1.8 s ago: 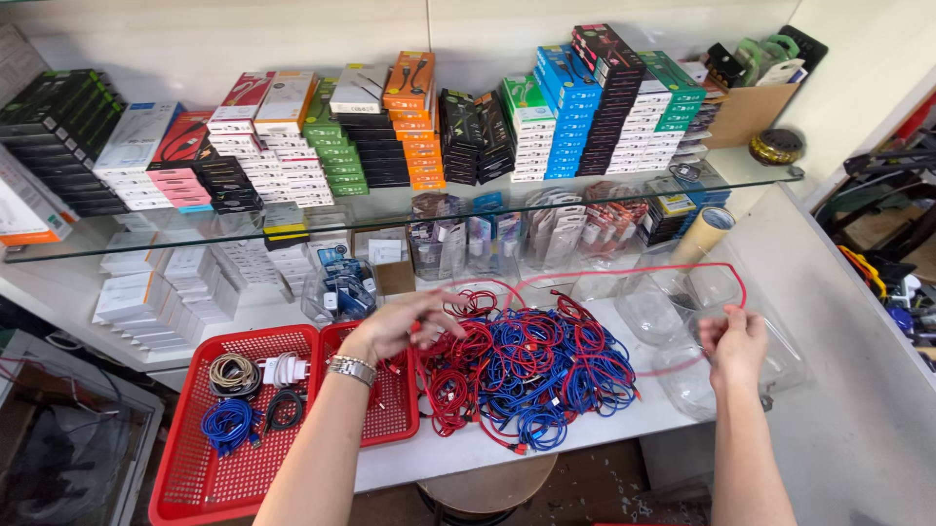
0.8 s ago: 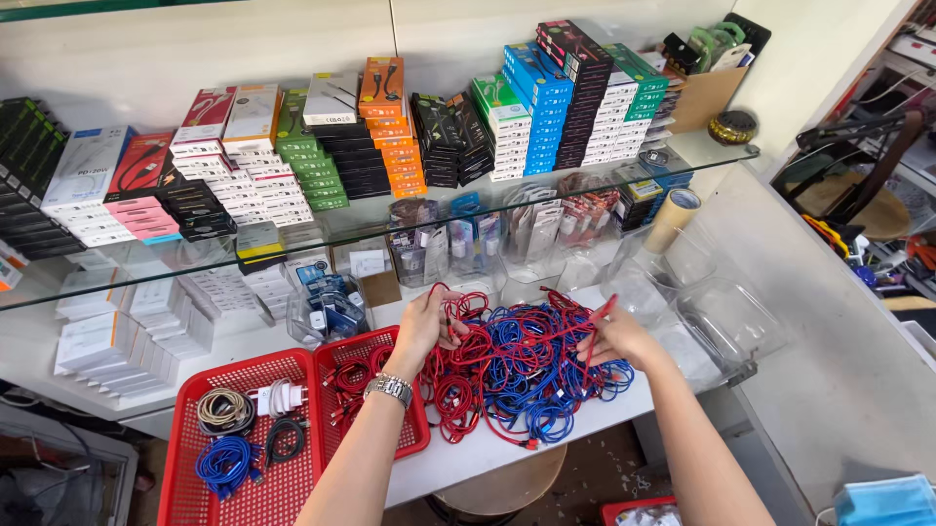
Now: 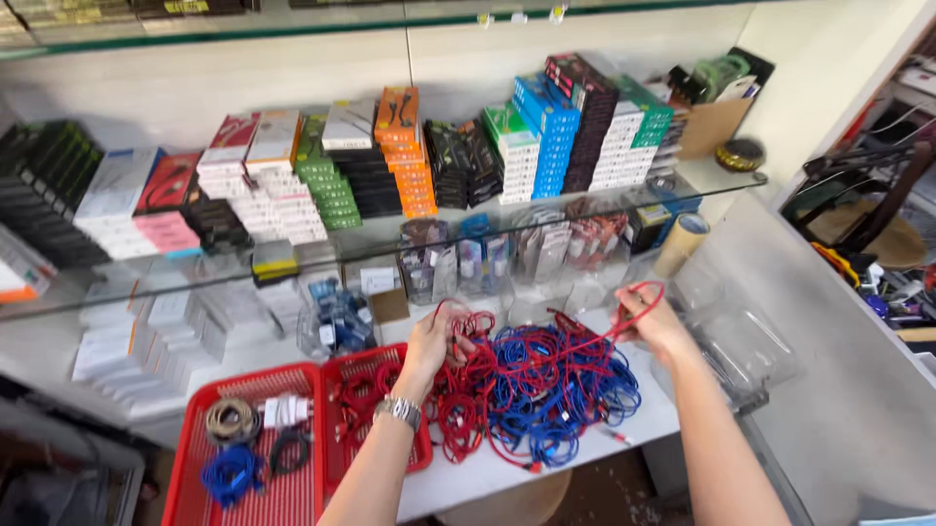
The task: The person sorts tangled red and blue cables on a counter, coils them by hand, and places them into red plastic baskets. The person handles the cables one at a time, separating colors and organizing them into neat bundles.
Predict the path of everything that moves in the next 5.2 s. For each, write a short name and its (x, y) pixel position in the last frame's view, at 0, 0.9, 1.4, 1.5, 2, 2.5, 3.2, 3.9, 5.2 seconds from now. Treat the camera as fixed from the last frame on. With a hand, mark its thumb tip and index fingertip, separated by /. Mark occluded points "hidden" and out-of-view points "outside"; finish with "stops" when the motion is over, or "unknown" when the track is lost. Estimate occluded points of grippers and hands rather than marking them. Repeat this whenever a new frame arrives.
red charging cable: (563, 348) (529, 293) (474, 375) (481, 335) (504, 318) (523, 337) (501, 326) (486, 316) (489, 355)
left hand: (445, 305)/(467, 315) (504, 332)/(518, 354) (469, 283)/(485, 294) (479, 306)/(487, 319) (500, 290)/(511, 282) (515, 305)/(531, 333) (483, 290)/(505, 308) (457, 285)/(478, 294) (489, 336)/(499, 349)
right hand: (619, 295)/(617, 299) (581, 254)/(572, 267) (501, 410)/(504, 432) (533, 366)/(523, 381) (522, 400)/(506, 414) (556, 311)/(547, 316) (523, 341)/(512, 351) (504, 357)/(492, 366) (501, 349)/(505, 318)

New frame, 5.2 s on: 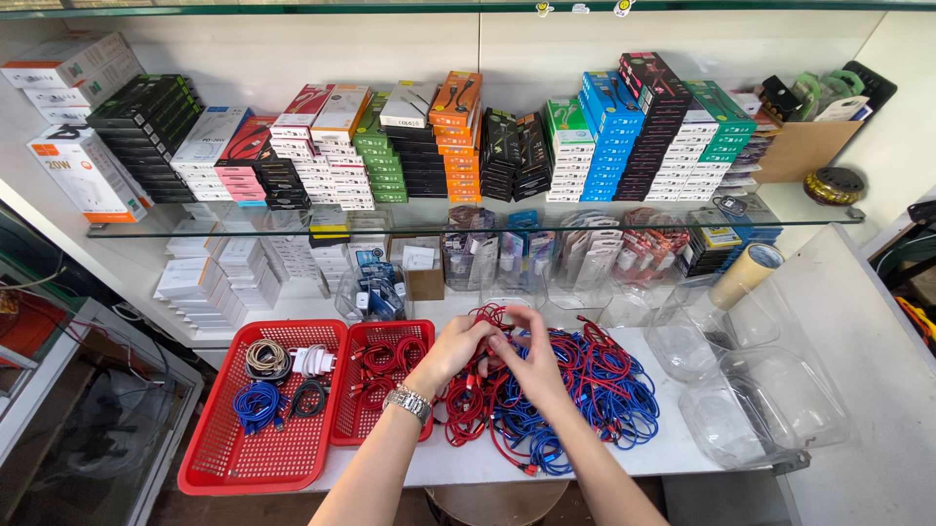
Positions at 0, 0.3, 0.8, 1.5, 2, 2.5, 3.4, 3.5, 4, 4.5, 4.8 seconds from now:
red charging cable: (490, 345) (487, 346) (450, 366) (396, 396) (386, 378) (372, 392) stops
left hand: (491, 326)/(500, 341) (484, 318)/(492, 345) (434, 362)/(430, 350) (373, 410)/(373, 385) (423, 359)/(424, 348) (480, 343)/(479, 332) (469, 345)/(454, 335) (474, 350)/(459, 333) (502, 367)/(491, 351) (569, 387)/(566, 356) (567, 384)/(554, 375)
right hand: (499, 340)/(511, 312) (490, 346)/(489, 344) (451, 370)/(452, 359) (395, 392)/(404, 386) (478, 336)/(482, 331) (508, 355)/(508, 345) (508, 343)/(506, 332) (530, 342)/(531, 326) (587, 385)/(583, 362) (637, 320)/(634, 304) (648, 406)/(647, 373)

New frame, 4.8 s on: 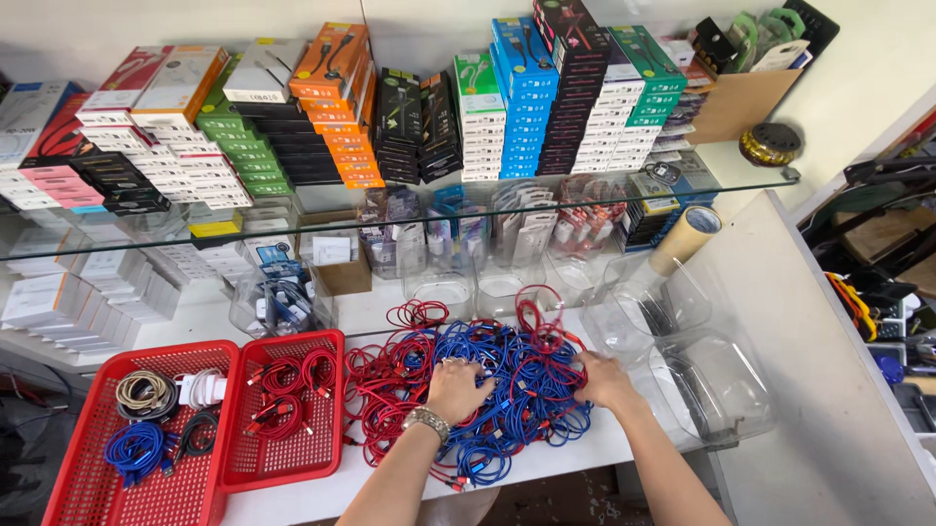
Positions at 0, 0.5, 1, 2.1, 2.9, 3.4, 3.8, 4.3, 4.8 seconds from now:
blue charging cable: hidden (496, 331) (514, 303) (432, 345) (450, 323) (511, 355) (454, 320) (460, 355) (435, 344)
left hand: (491, 384)/(478, 374) (496, 331)/(492, 327) (470, 335)/(474, 306) (323, 307)/(337, 314) (394, 322)/(405, 332) (397, 435)/(400, 445) (466, 344)/(473, 346) (340, 314)/(343, 324) (412, 326)/(426, 339)
right hand: (579, 392)/(578, 357) (508, 388)/(502, 361) (522, 272)/(505, 297) (548, 342)/(520, 354) (502, 325)/(492, 349) (546, 261)/(531, 286) (466, 317)/(459, 334) (553, 377)/(546, 393) (440, 412)/(457, 375)

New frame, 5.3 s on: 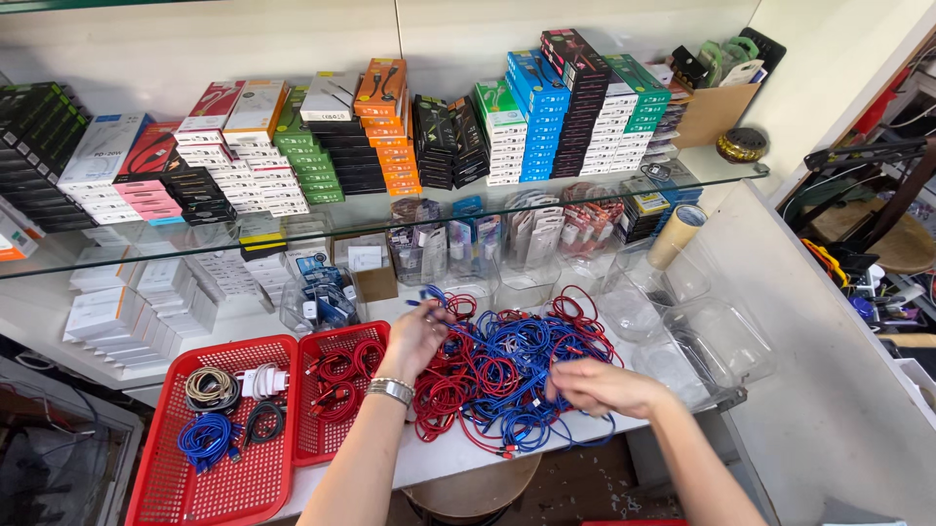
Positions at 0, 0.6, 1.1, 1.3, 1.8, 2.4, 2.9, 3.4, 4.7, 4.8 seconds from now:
blue charging cable: (490, 343) (470, 331) (514, 323) (501, 299) (470, 273) (462, 248) (453, 298) (478, 336) (443, 314) (423, 318)
left hand: (428, 300)/(437, 304) (395, 300)/(400, 299) (489, 330)/(491, 351) (469, 310)/(473, 331) (475, 271)/(474, 280) (480, 246)/(489, 252) (466, 323)/(464, 314) (472, 314)/(462, 334) (450, 341)/(447, 324) (429, 343)/(432, 331)
right hand: (553, 378)/(552, 402) (544, 356)/(542, 374) (564, 315)/(554, 325) (584, 295)/(573, 302) (507, 341)/(501, 352) (511, 351)/(505, 361) (563, 310)/(561, 304) (541, 308)/(544, 309) (501, 351)/(503, 353) (512, 350)/(515, 355)

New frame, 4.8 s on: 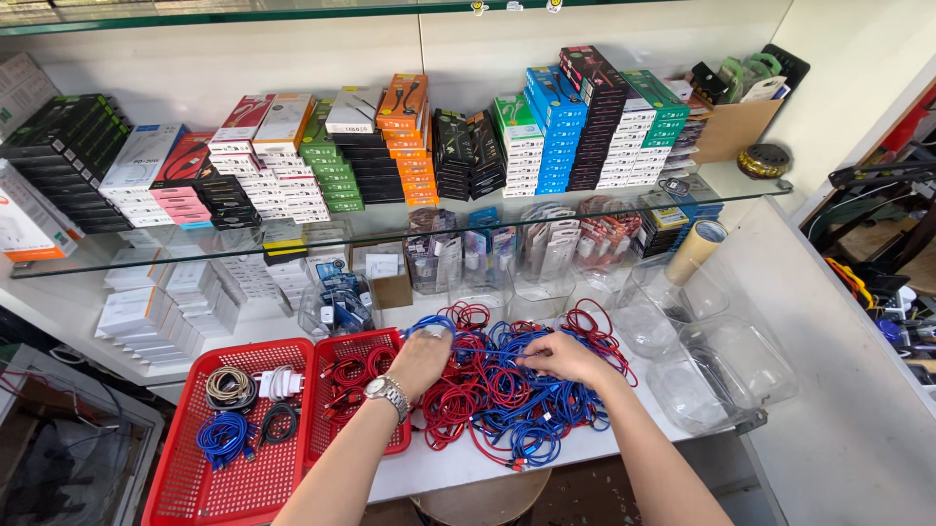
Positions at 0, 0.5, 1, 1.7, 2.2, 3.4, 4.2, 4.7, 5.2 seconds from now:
blue charging cable: (434, 327) (460, 356) (446, 350) (441, 342) (445, 345) (220, 405) (230, 430) stops
red charging cable: hidden hidden hidden hidden hidden hidden hidden (468, 350) (524, 275)
left hand: (439, 352)/(443, 340) (447, 328)/(444, 349) (451, 333)/(451, 358) (434, 339)/(440, 339) (432, 343)/(440, 337) (195, 428)/(175, 407) (352, 357)/(351, 346) (442, 341)/(448, 332) (457, 321)/(459, 325)
right hand: (521, 364)/(525, 370) (549, 331)/(553, 329) (477, 336)/(470, 341) (483, 342)/(474, 333) (471, 341)/(461, 335) (255, 395)/(253, 389) (361, 346)/(362, 340) (464, 372)/(469, 366) (538, 268)/(528, 278)

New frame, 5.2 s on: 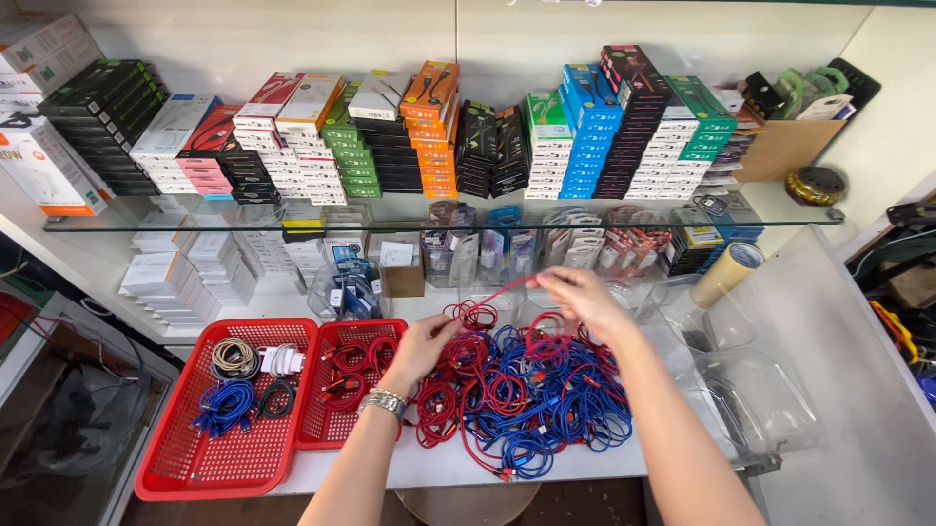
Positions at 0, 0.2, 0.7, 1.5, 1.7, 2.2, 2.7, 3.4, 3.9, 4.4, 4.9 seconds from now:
red charging cable: (526, 285) (542, 288) (567, 309) (592, 333) (588, 352) (550, 330) (514, 324) (510, 304) (431, 324) (513, 344) (506, 365)
left hand: (454, 325)/(456, 328) (466, 331)/(454, 308) (445, 333)/(453, 329) (540, 336)/(527, 288) (559, 314)/(566, 318) (483, 287)/(492, 295) (483, 310)/(493, 318) (417, 326)/(420, 354) (443, 308)/(437, 313) (504, 323)/(519, 337) (496, 339)/(494, 368)
right hand: (540, 280)/(529, 289) (551, 285)/(539, 291) (594, 287)/(579, 285) (585, 301)/(567, 305) (570, 324)/(561, 329) (593, 372)/(591, 368) (524, 339)/(535, 299) (602, 296)/(607, 296) (481, 395)/(472, 399) (511, 359)/(514, 335) (538, 328)/(529, 330)

